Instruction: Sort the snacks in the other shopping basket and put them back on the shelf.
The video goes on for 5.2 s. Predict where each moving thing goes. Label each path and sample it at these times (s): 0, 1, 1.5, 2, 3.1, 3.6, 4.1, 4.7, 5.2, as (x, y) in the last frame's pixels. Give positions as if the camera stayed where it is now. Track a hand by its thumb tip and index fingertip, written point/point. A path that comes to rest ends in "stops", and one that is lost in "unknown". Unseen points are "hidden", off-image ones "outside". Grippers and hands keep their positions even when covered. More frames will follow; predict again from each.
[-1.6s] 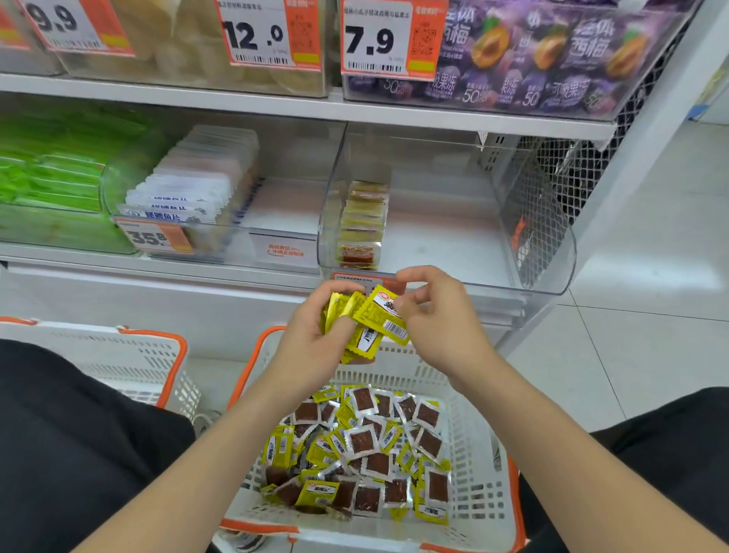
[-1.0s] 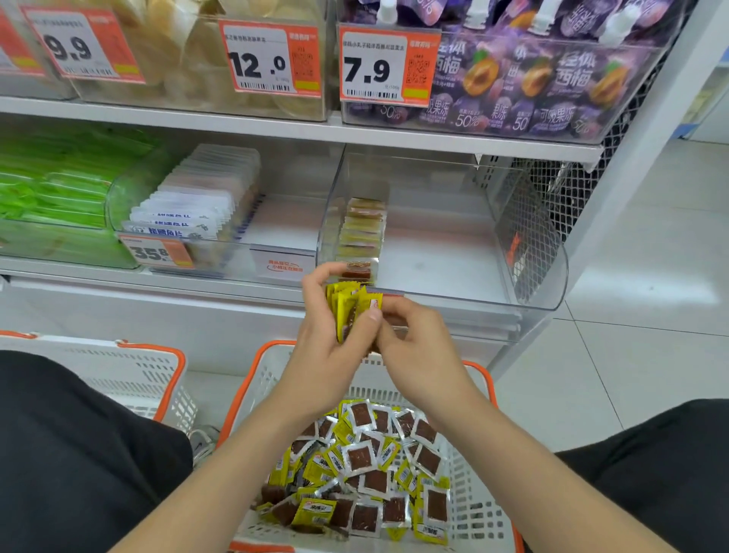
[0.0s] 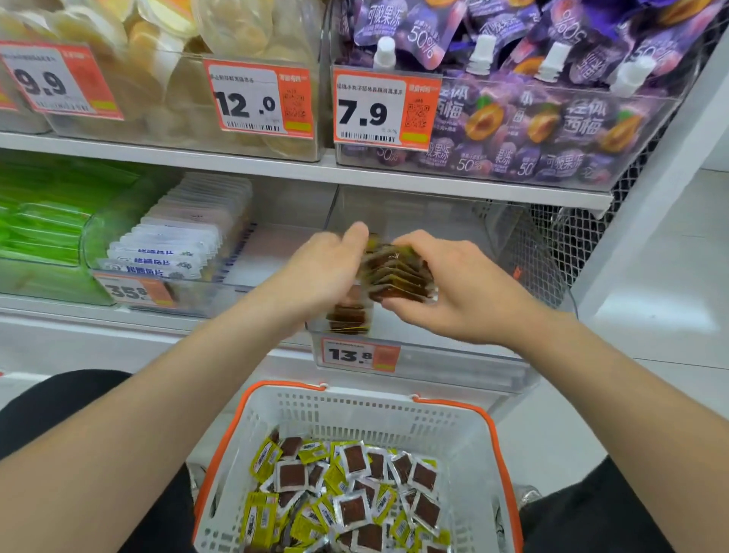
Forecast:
stack of yellow snack packets: (395, 274) (407, 327) (409, 330) (412, 333) (386, 334) (378, 335) (408, 334) (377, 334) (434, 339)
left hand: (364, 234)/(368, 276) (344, 304)/(356, 320) (356, 333)/(362, 337) (371, 334)/(361, 340) (325, 315)/(332, 320) (316, 303)/(366, 298) (351, 337)/(370, 343) (354, 336)/(361, 334) (382, 342)/(358, 335)
right hand: (384, 304)/(390, 258) (417, 343)/(402, 322) (417, 346)/(413, 330) (417, 348)/(406, 325) (390, 349)/(392, 337) (379, 347)/(377, 338) (422, 336)/(433, 340) (388, 342)/(380, 330) (447, 349)/(429, 330)

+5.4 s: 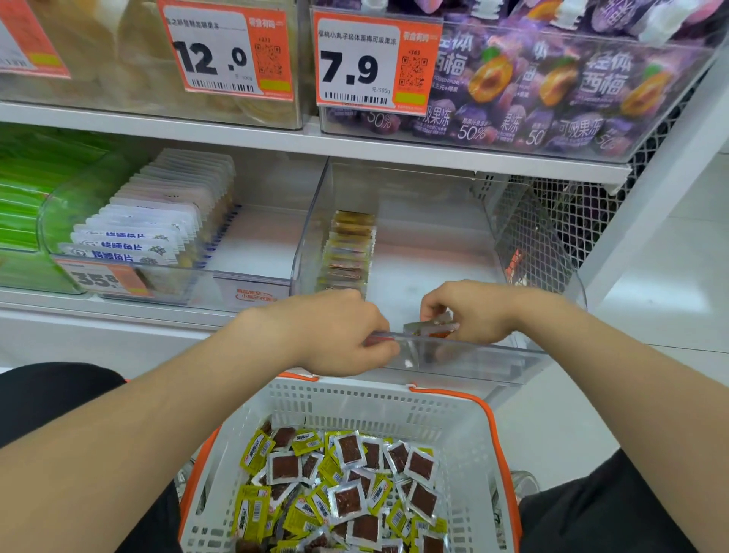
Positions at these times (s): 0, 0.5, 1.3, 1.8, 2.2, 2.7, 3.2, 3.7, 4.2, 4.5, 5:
stack of yellow snack packets: (431, 330) (412, 316) (400, 234) (390, 238) stops
left hand: (405, 345)/(365, 350) (392, 294)/(390, 271) (372, 283)/(372, 226) (390, 287)/(376, 261) (393, 278)/(387, 283) (325, 462)/(313, 473) (300, 488)/(273, 451) (333, 483)/(325, 485) (312, 460)/(315, 446) (321, 434)/(327, 432) (331, 483)/(323, 451)
right hand: (432, 354)/(429, 331) (410, 315)/(414, 301) (410, 242)/(425, 223) (404, 232)/(413, 237) (412, 236)/(414, 242) (401, 456)/(413, 461) (376, 517)/(376, 498) (376, 516)/(379, 494) (357, 474)/(352, 444) (369, 487)/(370, 463) (370, 504)/(366, 486)

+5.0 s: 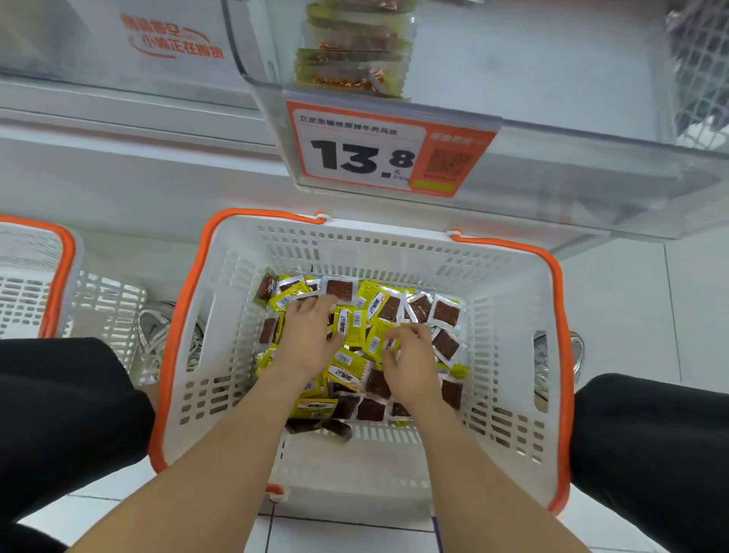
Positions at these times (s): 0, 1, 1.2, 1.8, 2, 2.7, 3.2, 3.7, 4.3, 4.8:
stack of yellow snack packets: (345, 325) (341, 324) (333, 316) (336, 333) (338, 331) (309, 324) (289, 325) (350, 307) (368, 340) (366, 301)
left hand: (345, 333)/(335, 301) (334, 320)/(345, 304) (322, 310)/(330, 291) (314, 336)/(314, 320) (324, 319)/(335, 315) (277, 321)/(289, 297) (270, 319)/(280, 294) (321, 287)/(342, 274) (339, 374)/(380, 301) (348, 302)/(354, 241)
right hand: (388, 353)/(384, 336) (393, 362)/(390, 333) (381, 326)/(390, 324) (355, 321)/(369, 310) (342, 318)/(351, 304) (337, 322)/(342, 319) (308, 390)/(313, 388) (364, 308)/(364, 298) (409, 324)/(445, 322) (385, 311)/(375, 343)

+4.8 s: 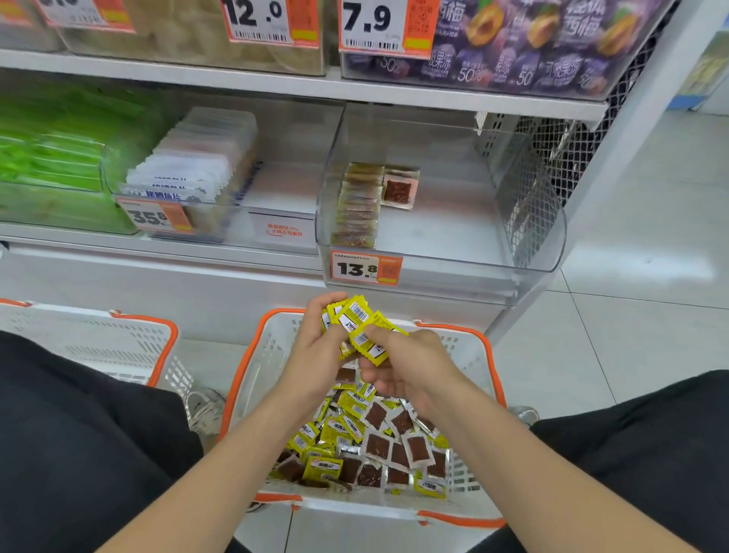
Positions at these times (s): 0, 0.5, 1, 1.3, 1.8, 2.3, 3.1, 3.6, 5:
stack of yellow snack packets: (359, 327) (359, 325) (355, 325) (355, 314) (350, 298) (367, 240) (399, 203) (394, 206) (403, 199)
left hand: (351, 328)/(353, 300) (327, 324)/(344, 296) (341, 324)/(355, 297) (357, 325)/(329, 281) (344, 294)/(358, 268) (359, 230)/(378, 227) (395, 232)/(377, 216) (393, 232)/(378, 220) (320, 421)/(306, 402)
right hand: (367, 330)/(364, 352) (385, 318)/(392, 311) (371, 319)/(376, 305) (370, 319)/(358, 315) (383, 352)/(350, 266) (387, 273)/(368, 213) (404, 195)/(414, 197) (396, 207)/(412, 190) (381, 430)/(380, 422)

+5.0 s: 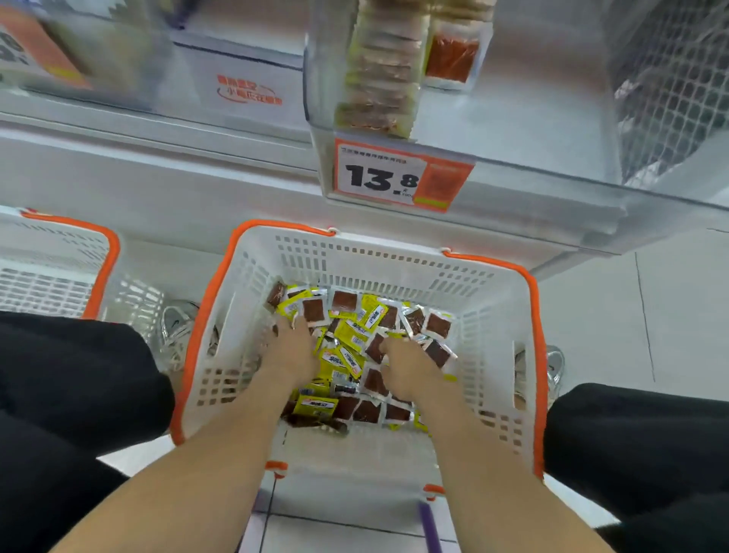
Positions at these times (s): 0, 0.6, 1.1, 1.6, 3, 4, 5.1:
stack of yellow snack packets: hidden (354, 397) (360, 401) (343, 368) (344, 367) (388, 269) (409, 224)
left hand: (316, 356)/(300, 331) (347, 411)/(345, 375) (346, 403)/(350, 387) (343, 366)/(350, 354) (340, 363)/(343, 348) (350, 230)/(383, 284) (405, 267)/(406, 219)
right hand: (387, 371)/(386, 360) (367, 408)/(373, 378) (376, 422)/(367, 381) (375, 413)/(370, 399) (363, 400)/(373, 386) (387, 308)/(408, 257) (493, 195)/(523, 153)

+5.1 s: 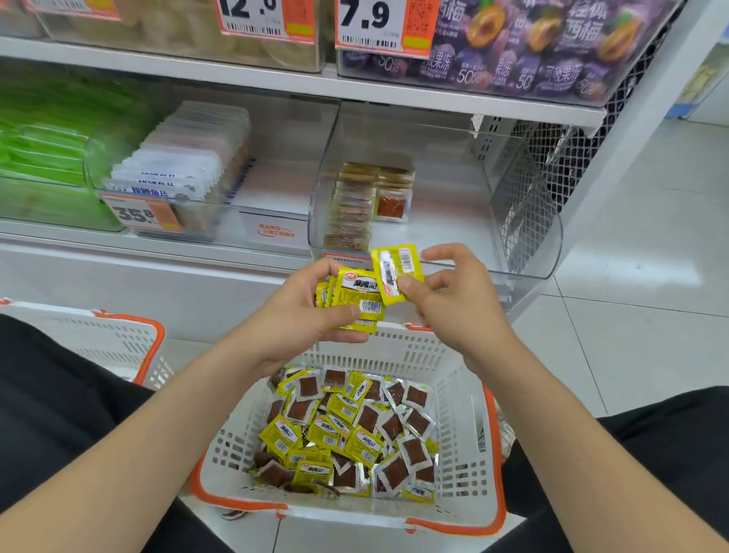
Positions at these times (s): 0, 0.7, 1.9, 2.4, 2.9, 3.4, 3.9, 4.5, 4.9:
stack of yellow snack packets: (362, 292) (379, 285) (384, 275) (382, 286) (378, 288) (371, 269) (358, 256) (376, 255) (362, 252)
left hand: (361, 313)/(360, 290) (356, 307)/(368, 269) (364, 282)/(351, 259) (364, 314)/(378, 261) (341, 310)/(368, 259) (321, 262)/(327, 251) (347, 278)/(346, 231) (363, 275)/(378, 217) (353, 258)/(367, 233)
right hand: (402, 275)/(414, 256) (406, 275)/(399, 275) (409, 270)/(402, 264) (391, 280)/(393, 257) (389, 274)/(389, 256) (391, 261)/(384, 249) (367, 266)/(400, 193) (372, 262)/(370, 246) (412, 286)/(378, 190)

